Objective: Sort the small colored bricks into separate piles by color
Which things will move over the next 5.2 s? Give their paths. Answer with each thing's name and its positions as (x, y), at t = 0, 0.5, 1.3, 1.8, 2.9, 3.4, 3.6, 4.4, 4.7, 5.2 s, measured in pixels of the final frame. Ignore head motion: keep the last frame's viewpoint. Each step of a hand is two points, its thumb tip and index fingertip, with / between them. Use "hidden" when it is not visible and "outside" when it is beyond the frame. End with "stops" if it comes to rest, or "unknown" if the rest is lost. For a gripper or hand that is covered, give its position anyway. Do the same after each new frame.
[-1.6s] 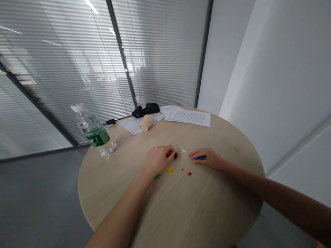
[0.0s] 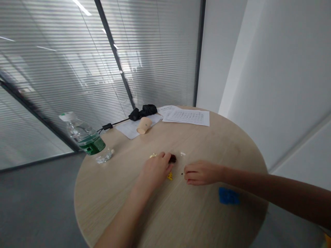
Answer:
pile of blue bricks: (229, 196) (229, 196) (229, 196) (224, 196) (228, 195) (239, 202) (240, 201) (236, 201) stops
small red bricks: (193, 176) (203, 171) (217, 163) stops
pile of yellow bricks: (170, 176) hidden hidden hidden hidden hidden hidden (204, 183) (200, 181) (200, 181)
left hand: (171, 165)/(169, 161) (175, 176)/(172, 167) (176, 173)/(172, 167) (177, 174)/(172, 173) (193, 179)/(195, 180) (204, 173)/(205, 173) (205, 170)/(206, 170) (198, 184)/(199, 178) (183, 183)/(185, 180) (181, 181)/(184, 175)
right hand: (188, 183)/(188, 181) (199, 173)/(201, 177) (221, 176)/(217, 175) (217, 199)/(216, 190) (218, 197)/(216, 194) (225, 206)/(222, 209) (229, 204)/(224, 205) (209, 179)/(202, 182) (207, 196)/(196, 180) (203, 188)/(196, 184)

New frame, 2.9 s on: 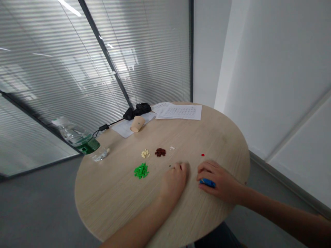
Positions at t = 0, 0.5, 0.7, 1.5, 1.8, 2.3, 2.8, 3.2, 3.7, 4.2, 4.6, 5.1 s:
pile of blue bricks: (207, 183) (215, 188) stops
pile of yellow bricks: hidden hidden hidden (188, 173) (184, 172) (185, 172) (187, 174) (187, 174) (188, 175) (190, 176) (191, 173) (196, 178)
left hand: (180, 170)/(182, 171) (190, 165)/(191, 164) (191, 162)/(193, 161) (183, 175)/(184, 170) (169, 174)/(170, 172) (168, 173)/(171, 168) (170, 171)/(173, 168) (169, 170)/(171, 168) (170, 171)/(173, 168) (182, 181)/(185, 171) (193, 177)/(196, 171) (197, 181)/(202, 177)
right hand: (200, 184)/(198, 182) (203, 192)/(201, 195) (206, 190)/(203, 191) (193, 170)/(187, 173) (190, 184)/(181, 171) (187, 178)/(181, 174) (188, 181)/(183, 177) (180, 169)/(173, 167) (189, 182)/(179, 175) (196, 164)/(189, 161) (204, 160)/(199, 159) (211, 172)/(205, 173)

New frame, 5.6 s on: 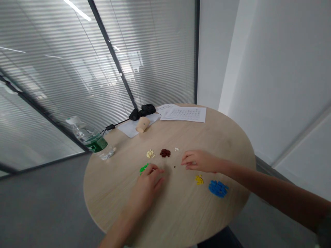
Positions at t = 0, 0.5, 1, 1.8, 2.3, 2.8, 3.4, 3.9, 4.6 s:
pile of green bricks: (144, 168) (147, 172) (151, 169) (192, 158) (205, 150) (208, 155) (203, 156) stops
left hand: (161, 178)/(165, 173) (152, 174)/(152, 166) (158, 166)/(158, 165) (197, 157)/(200, 158) (208, 149)/(210, 151) (208, 146)/(212, 149) (192, 164)/(194, 157) (201, 164)/(200, 161) (202, 162)/(201, 159)
right hand: (186, 168)/(181, 167) (178, 169)/(178, 173) (195, 163)/(195, 166) (208, 160)/(208, 163) (215, 159)/(215, 162) (215, 162)/(215, 165) (208, 159)/(200, 149) (210, 158)/(196, 149) (210, 159)/(202, 154)

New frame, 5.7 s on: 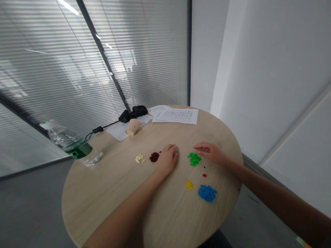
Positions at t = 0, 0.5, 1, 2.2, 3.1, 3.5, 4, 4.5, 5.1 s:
pile of brown bricks: (154, 157) (154, 157) (154, 157) (157, 159) (175, 155) (177, 154) (180, 157) (178, 162) (178, 162)
pile of cream bricks: (140, 158) (140, 158) (140, 158) (140, 158) (140, 158) (140, 158) (140, 158) (141, 157) (152, 157)
left hand: (175, 154)/(178, 149) (180, 163)/(187, 159) (183, 169)/(189, 163) (162, 160)/(165, 151) (180, 154)/(183, 153) (182, 155)/(186, 154) (179, 146)/(184, 152) (146, 157)/(142, 151) (139, 147)/(146, 144)
right hand: (199, 153)/(193, 150) (198, 153)/(194, 151) (199, 153)/(194, 153) (198, 154)/(193, 154) (198, 154)/(193, 154) (199, 153)/(193, 153) (198, 153)/(193, 153) (199, 152)/(194, 150) (162, 156)/(159, 146)

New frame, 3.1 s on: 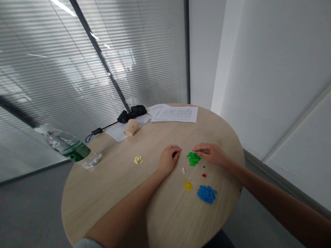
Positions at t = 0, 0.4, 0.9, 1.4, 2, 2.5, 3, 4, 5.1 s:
pile of brown bricks: (174, 154) (177, 154) (180, 156) (176, 161) stops
pile of cream bricks: (139, 159) (139, 159) (139, 159) (140, 158) (150, 158) hidden hidden hidden hidden
left hand: (179, 154)/(182, 152) (181, 154)/(186, 154) (177, 146)/(183, 151) (145, 158)/(141, 152) (137, 148)/(144, 145) (127, 156)/(135, 151) (127, 155)/(136, 151) (171, 136)/(177, 141) (161, 140)/(166, 140)
right hand: (198, 153)/(193, 153) (198, 153)/(193, 153) (198, 152)/(193, 153) (199, 151)/(193, 149) (161, 156)/(157, 146) (151, 157)/(151, 155) (158, 159)/(157, 154) (178, 136)/(178, 140) (173, 151)/(171, 150)

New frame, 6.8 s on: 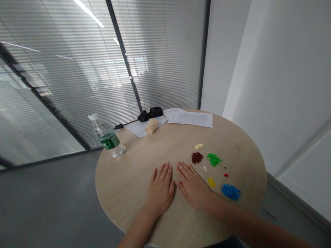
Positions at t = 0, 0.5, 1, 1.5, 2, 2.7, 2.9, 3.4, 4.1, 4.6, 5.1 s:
pile of blue bricks: (231, 192) (231, 192) (231, 192) (231, 192) (231, 192) (216, 173) (209, 165) (195, 164) (181, 163) stops
pile of yellow bricks: (211, 182) (211, 182) (211, 182) (211, 182) (210, 179) (209, 177) (206, 170) (190, 165) (177, 167) hidden hidden
pile of green bricks: (214, 159) (214, 159) (214, 159) (214, 159) (214, 159) (212, 159) (208, 158) (195, 158) (178, 160) (179, 165) (180, 162)
pile of brown bricks: (197, 158) (197, 158) (197, 158) (197, 158) (197, 158) (199, 156) (199, 158) (185, 161) (174, 163) (166, 169) (166, 166)
pile of cream bricks: (199, 146) (199, 146) (199, 146) (199, 146) (199, 146) (199, 146) (197, 143) hidden hidden (170, 163) hidden
left hand: (174, 182)/(173, 167) (178, 184)/(175, 167) (178, 184)/(175, 168) (178, 184)/(174, 168) (178, 186)/(174, 165) (213, 187)/(202, 146) (210, 179)/(200, 142) (189, 172)/(183, 147) (182, 171)/(178, 154) (163, 155)/(162, 147) (161, 155)/(163, 150)
right hand: (178, 182)/(176, 168) (180, 182)/(177, 168) (180, 182)/(177, 168) (180, 182)/(178, 168) (198, 193)/(194, 168) (211, 184)/(204, 152) (208, 177)/(194, 148) (189, 168)/(182, 155) (179, 163)/(174, 156) (171, 167)/(169, 156) (165, 163)/(162, 163)

